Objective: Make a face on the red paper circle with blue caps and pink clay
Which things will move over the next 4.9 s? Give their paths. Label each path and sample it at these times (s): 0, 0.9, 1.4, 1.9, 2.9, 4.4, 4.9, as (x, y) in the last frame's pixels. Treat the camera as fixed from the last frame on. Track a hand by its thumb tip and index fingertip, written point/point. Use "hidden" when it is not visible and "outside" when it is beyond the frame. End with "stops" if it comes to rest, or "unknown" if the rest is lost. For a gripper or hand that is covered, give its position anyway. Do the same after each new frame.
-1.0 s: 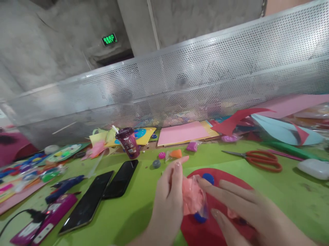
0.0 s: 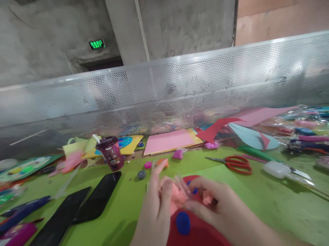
pink clay in clear plastic bag: (176, 195) (179, 185) (177, 186) (174, 190) (161, 172) (163, 177) (162, 178)
small piece of pink clay: (208, 197) (211, 187) (212, 190) (210, 195) (203, 177) hidden hidden
left hand: (167, 176)/(163, 161) (177, 175)/(166, 157) (190, 196)/(176, 163) (189, 190)/(178, 162) (173, 174)/(159, 150) (166, 178)/(159, 156) (165, 178)/(158, 155)
right hand: (185, 198)/(186, 197) (192, 183)/(197, 196) (192, 190)/(182, 186) (193, 191)/(179, 188) (196, 181)/(183, 164) (200, 166)/(192, 164) (199, 183)/(191, 184)

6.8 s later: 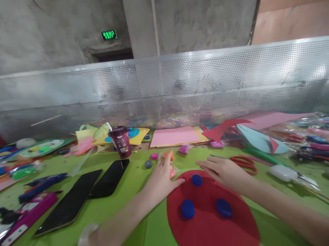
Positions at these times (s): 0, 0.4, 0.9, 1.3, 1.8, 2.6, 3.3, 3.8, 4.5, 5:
pink clay in clear plastic bag: (172, 172) (172, 172) (172, 172) (172, 172) (172, 172) (172, 172) (172, 172) (172, 172) (170, 170) (182, 171)
small piece of pink clay: hidden hidden (195, 180) (193, 176) (189, 176) (182, 171) (184, 175) (196, 181) (205, 169) hidden
left hand: (182, 177)/(172, 151) (186, 167)/(184, 155) (196, 174)/(199, 173) (195, 176)/(196, 167) (194, 174)/(196, 173) (187, 166)/(191, 174) (189, 169)/(188, 178) (194, 171)/(201, 182) (179, 171)/(170, 147) (184, 163)/(180, 152)
right hand: (205, 167)/(196, 163) (202, 169)/(191, 165) (200, 184)/(194, 166) (200, 180)/(196, 161) (202, 176)/(199, 159) (214, 177)/(201, 169) (212, 180)/(198, 172) (200, 184)/(191, 170) (205, 171)/(198, 167) (206, 173)/(196, 170)

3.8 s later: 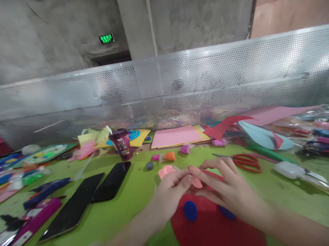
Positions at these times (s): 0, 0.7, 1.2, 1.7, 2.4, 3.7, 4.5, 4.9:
pink clay in clear plastic bag: (167, 172) (171, 171) (183, 172) (187, 178) (184, 181) (193, 194) (201, 161) (198, 162)
small piece of pink clay: (196, 182) (206, 169) hidden hidden hidden hidden hidden hidden
left hand: (195, 172)/(202, 183) (180, 172)/(170, 148) (184, 164)/(181, 153) unknown
right hand: (201, 186)/(191, 171) (206, 172)/(199, 168) (207, 174)/(196, 170) (205, 179)/(197, 180) (197, 189)/(188, 176) (200, 184)/(207, 201) (206, 154)/(211, 165) (204, 156)/(207, 166)

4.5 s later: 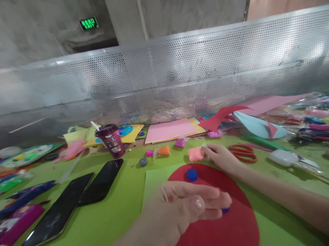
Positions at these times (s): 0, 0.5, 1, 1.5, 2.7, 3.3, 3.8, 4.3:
left hand: (202, 197)/(216, 192) (218, 217)/(224, 213) (211, 205)/(216, 200) (198, 195)/(202, 179) unknown
right hand: (202, 146)/(207, 157) (200, 148)/(203, 159) (211, 145)/(204, 143) (209, 142)/(205, 140) (202, 147)/(198, 146) (205, 151)/(195, 148) (198, 156)/(193, 159) (204, 152)/(191, 146)

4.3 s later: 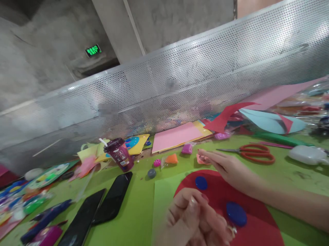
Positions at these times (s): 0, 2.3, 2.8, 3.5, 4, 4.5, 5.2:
right hand: (212, 158)/(198, 152) (238, 192)/(208, 145) (224, 188)/(205, 145) (214, 160)/(206, 136) (224, 136)/(219, 123) (224, 142)/(219, 127) (221, 143)/(217, 128)

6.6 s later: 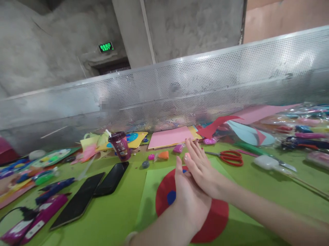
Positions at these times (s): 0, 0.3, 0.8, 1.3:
small piece of pink clay: hidden (184, 163) (183, 153) (181, 171)
left hand: (183, 156)/(200, 149) (172, 149)/(186, 148) (169, 145)/(169, 140) (176, 171)/(182, 157)
right hand: (184, 154)/(186, 139) (190, 145)/(183, 146) (187, 156)/(183, 156) (185, 171)/(183, 174)

